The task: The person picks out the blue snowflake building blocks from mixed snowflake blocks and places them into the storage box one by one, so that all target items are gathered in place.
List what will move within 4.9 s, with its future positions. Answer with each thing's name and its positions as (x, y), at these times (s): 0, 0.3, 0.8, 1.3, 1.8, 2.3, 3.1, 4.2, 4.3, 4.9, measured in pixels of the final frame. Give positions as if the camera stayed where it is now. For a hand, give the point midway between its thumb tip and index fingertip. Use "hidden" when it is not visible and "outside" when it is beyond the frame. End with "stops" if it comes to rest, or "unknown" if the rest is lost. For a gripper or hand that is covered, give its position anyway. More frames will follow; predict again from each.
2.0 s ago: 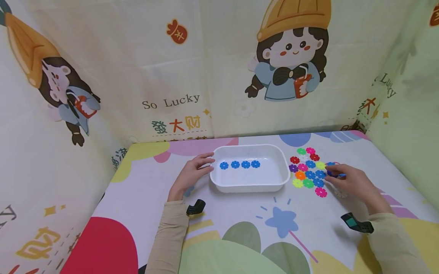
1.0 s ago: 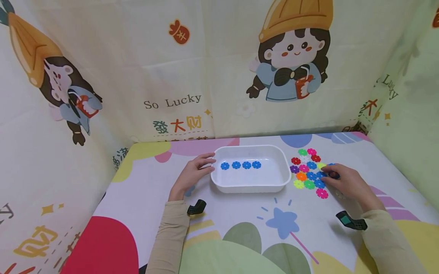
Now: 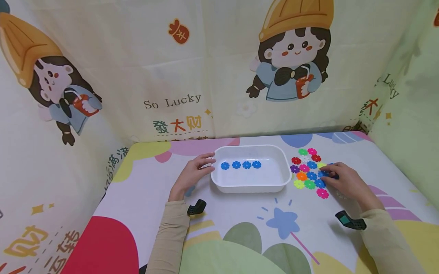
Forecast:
blue snowflake block: (322, 174) (323, 174) (324, 175) (325, 175) (325, 175) (326, 175) (321, 164) (272, 148) (268, 147) (244, 154)
right hand: (324, 178) (324, 178) (324, 179) (324, 179) (324, 180) (325, 180) (321, 169) (273, 150) (268, 149) (243, 156)

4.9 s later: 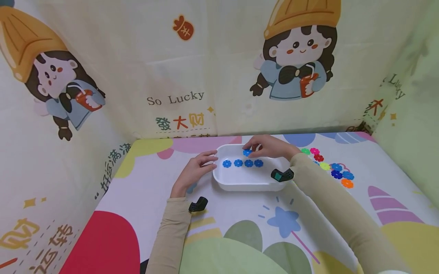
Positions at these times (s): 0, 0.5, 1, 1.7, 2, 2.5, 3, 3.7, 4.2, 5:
blue snowflake block: (247, 152) (236, 161) (229, 164) (226, 169) stops
right hand: (246, 154) (233, 163) (228, 166) (224, 170) (223, 171) (223, 172) (222, 173) (222, 173) (225, 169) (241, 157)

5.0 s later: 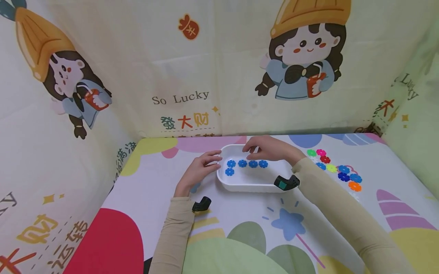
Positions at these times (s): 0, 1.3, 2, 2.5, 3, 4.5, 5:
right hand: (245, 157) (297, 161) (323, 168) (330, 177) (327, 188) stops

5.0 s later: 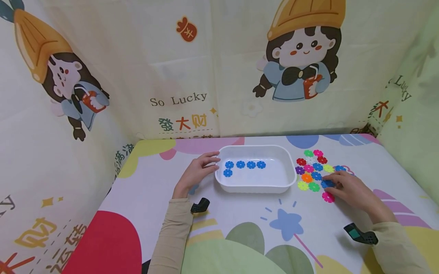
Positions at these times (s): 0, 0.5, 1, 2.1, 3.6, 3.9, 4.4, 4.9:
blue snowflake block: (328, 183) (328, 184) (327, 179) (282, 151) (242, 154) (241, 158) (241, 164) (239, 169)
right hand: (326, 189) (327, 189) (326, 184) (282, 155) (241, 158) (239, 161) (238, 166) (237, 170)

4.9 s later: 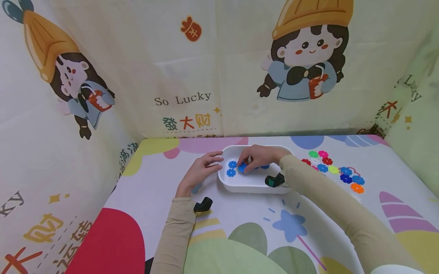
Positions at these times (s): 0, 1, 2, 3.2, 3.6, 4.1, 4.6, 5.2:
right hand: (240, 170) (239, 173) (239, 173) (247, 162) (256, 157) (276, 157) (301, 161) (324, 172)

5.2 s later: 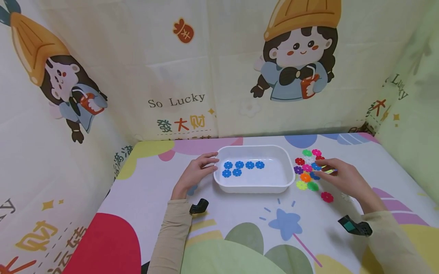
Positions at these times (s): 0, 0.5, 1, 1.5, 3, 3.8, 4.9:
blue snowflake block: (315, 175) (315, 175) (315, 175) (315, 175) (319, 177) (319, 176) (309, 163)
right hand: (317, 171) (320, 174) (318, 178) (315, 178) (319, 181) (320, 179) (309, 166)

